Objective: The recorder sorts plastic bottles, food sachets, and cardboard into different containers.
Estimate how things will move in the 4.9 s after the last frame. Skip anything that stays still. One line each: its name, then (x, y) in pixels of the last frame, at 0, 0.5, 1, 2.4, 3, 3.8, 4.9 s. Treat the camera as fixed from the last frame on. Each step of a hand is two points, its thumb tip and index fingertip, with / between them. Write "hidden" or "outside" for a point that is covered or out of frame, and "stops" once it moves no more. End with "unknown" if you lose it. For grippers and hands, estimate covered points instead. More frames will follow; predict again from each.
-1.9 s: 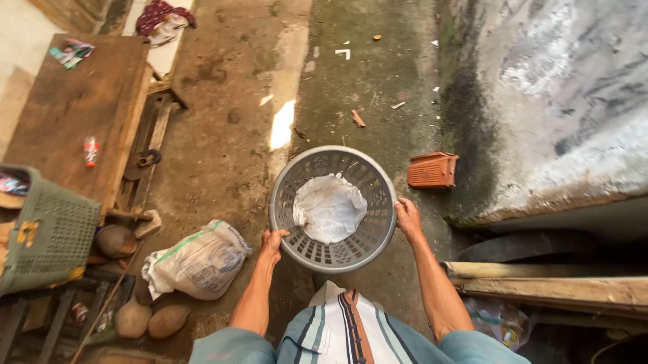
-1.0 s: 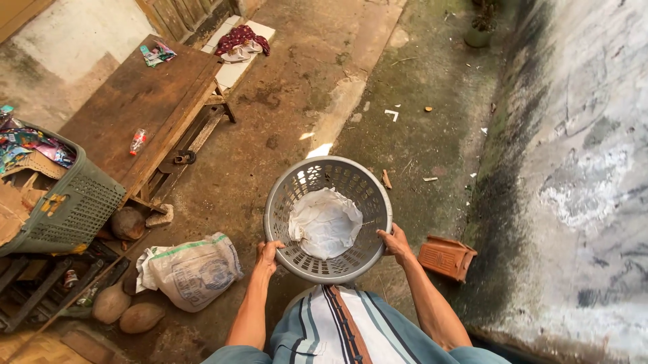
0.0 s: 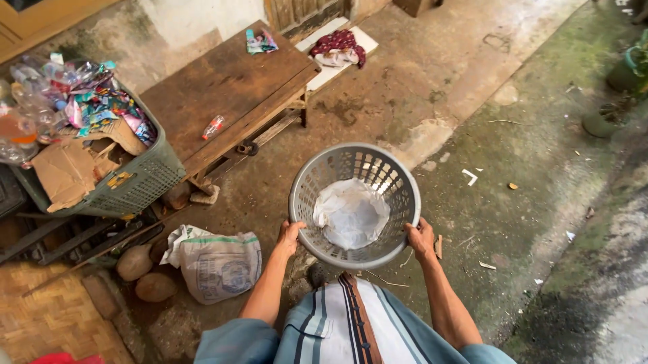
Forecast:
round gray plastic basket: (354, 206) (319, 159) (284, 114) (150, 37) (130, 47) (127, 48) (134, 50)
left hand: (304, 224)/(302, 220) (273, 193)/(267, 185) (249, 163)/(244, 161) (165, 110)/(163, 114) (153, 103)/(142, 113) (163, 103)/(142, 115) (163, 104)/(143, 110)
right hand: (406, 226)/(405, 222) (376, 177)/(376, 173) (340, 126)/(340, 124) (208, 59)/(209, 58) (189, 71)/(193, 68) (183, 69)/(188, 67) (187, 66)/(195, 66)

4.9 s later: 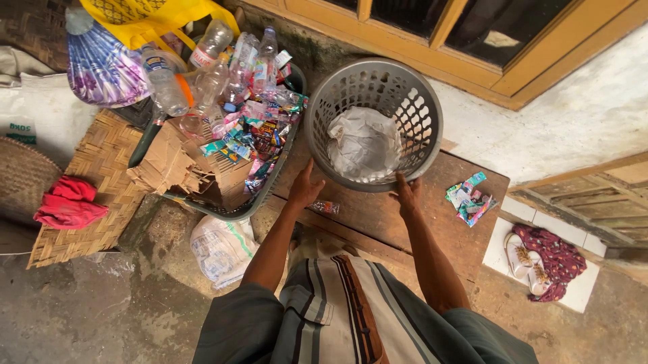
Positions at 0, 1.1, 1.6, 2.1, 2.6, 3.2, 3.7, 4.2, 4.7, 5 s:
round gray plastic basket: (374, 125) (379, 146) stops
clear bottle with pale green label: (265, 62) (279, 82) (278, 74) (311, 84) (360, 110) (367, 132) (358, 158) stops
clear bottle with blue cap: (240, 73) (240, 73) (240, 73) (240, 73) (240, 73) (240, 73) (240, 73) (240, 73) (240, 73) (243, 112)
left hand: (324, 181)/(310, 157) (255, 190)/(254, 182) (254, 186)/(255, 178) (283, 174)/(284, 166) (293, 177)/(294, 169) (286, 182)/(286, 174) (267, 179)/(267, 172) (261, 190)/(261, 188) (249, 209)/(248, 206) (251, 207)/(251, 204)
right hand: (398, 172)/(408, 171) (282, 106)/(306, 94) (290, 112)/(311, 94) (319, 121)/(337, 92) (357, 145)/(376, 127) (362, 158)/(380, 152) (365, 151)/(382, 143) (295, 126)/(293, 119) (281, 135)/(259, 121) (280, 134)/(256, 123)

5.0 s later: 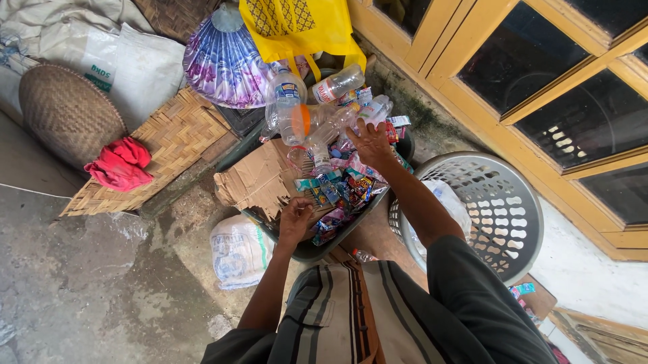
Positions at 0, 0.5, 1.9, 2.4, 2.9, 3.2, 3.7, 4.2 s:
clear bottle with blue cap: (366, 122) (378, 128) (485, 174) (484, 215) (452, 212) (443, 199) stops
left hand: (311, 206)/(311, 202) (311, 207)/(311, 203) (341, 205)/(342, 202) (371, 205)/(372, 202) (366, 213)/(365, 210) (360, 214)/(361, 211) (327, 180)/(327, 176) (330, 144)/(320, 117)
right hand: (365, 148)/(348, 129) (366, 147)/(351, 131) (479, 169)/(502, 161) (476, 198)/(493, 202) (454, 194)/(474, 194) (461, 190)/(466, 187) (383, 137)/(388, 130) (343, 115)/(358, 123)

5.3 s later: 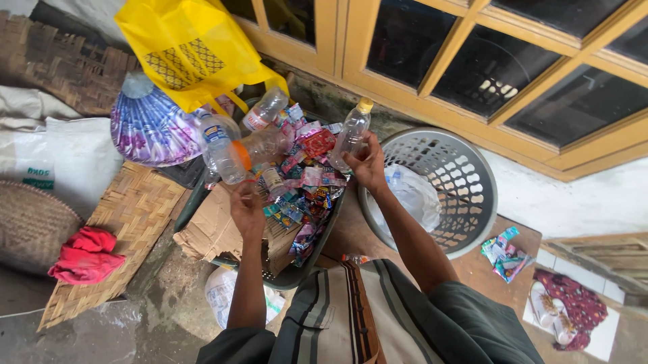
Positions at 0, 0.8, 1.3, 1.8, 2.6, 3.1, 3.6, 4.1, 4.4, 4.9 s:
clear bottle with yellow cap: (351, 135) (424, 143) (428, 174) (412, 193) (406, 211) (406, 211) (406, 211) (406, 211) (406, 211) hidden
clear bottle with blue label: (220, 147) (220, 147) (210, 145) (208, 148) (219, 151) (225, 159) (223, 159) (227, 157) (258, 146) (353, 141)
left hand: (259, 193)/(250, 184) (269, 176)/(257, 165) (233, 170)/(221, 157) (231, 174)/(215, 162) (232, 183)/(205, 172) (249, 180)/(211, 175) (246, 185)/(227, 177) (248, 190)/(225, 181) (274, 183)/(249, 170) (358, 186)/(341, 159)
right hand: (342, 154)/(356, 132) (398, 160)/(419, 143) (411, 189)/(428, 178) (409, 196)/(426, 185) (332, 157)/(334, 147) (269, 173)/(271, 162) (266, 176)/(267, 166) (272, 173)/(270, 163) (300, 165)/(300, 154) (373, 156)/(371, 147)

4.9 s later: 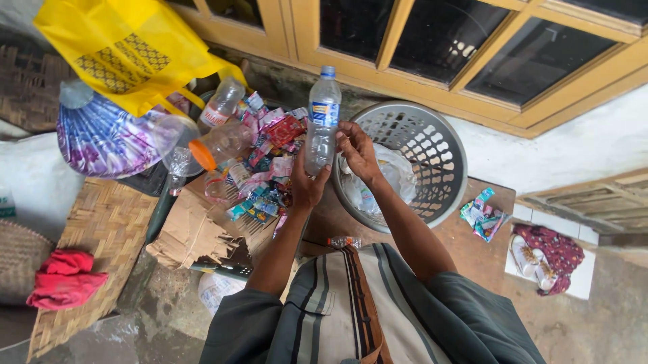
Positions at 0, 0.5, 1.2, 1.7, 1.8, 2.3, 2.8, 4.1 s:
clear bottle with blue label: (322, 121) (373, 131) (403, 139) (383, 179) stops
bunch of colorful food sachets: hidden hidden hidden hidden hidden (280, 167) (280, 167) (270, 144)
left hand: (327, 166)/(307, 141) (357, 180)/(342, 146) (305, 178)/(288, 158) (283, 184)/(265, 168) (277, 185)/(259, 170) (249, 200)/(237, 189) (266, 225)/(241, 199) (267, 223)/(248, 197)
right hand: (338, 133)/(337, 125) (368, 148)/(380, 132) (388, 159)/(409, 148) (377, 161)/(387, 150) (369, 157)/(377, 146) (290, 187)/(287, 161) (279, 211)/(261, 163) (274, 159)/(272, 140)

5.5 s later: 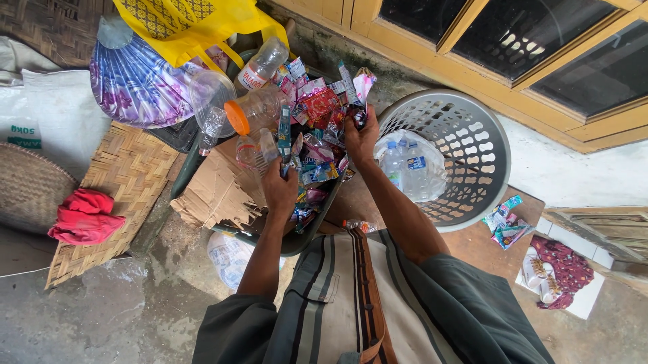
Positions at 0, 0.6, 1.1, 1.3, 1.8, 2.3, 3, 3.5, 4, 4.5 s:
bunch of colorful food sachets: (354, 99) (335, 113) (338, 119) (347, 115) (367, 114) (365, 113) (368, 117) (378, 114) (407, 129) (490, 174)
yellow tote bag: (187, 23) (187, 23) (187, 23) (187, 23) (187, 23) outside outside outside outside (590, 65)
left hand: (294, 168)/(285, 157) (325, 157)/(322, 129) (338, 160)/(336, 143) (343, 164)/(341, 143) (273, 113)/(271, 103) (213, 72)/(194, 52) outside outside outside (482, 44)/outside
right hand: (348, 115)/(352, 109) (330, 130)/(333, 113) (333, 133)/(340, 124) (341, 129)/(349, 122) (364, 124)/(370, 114) (361, 124)/(367, 113) (367, 127)/(373, 116) (374, 125)/(381, 114) (405, 136)/(409, 127) (488, 178)/(496, 170)

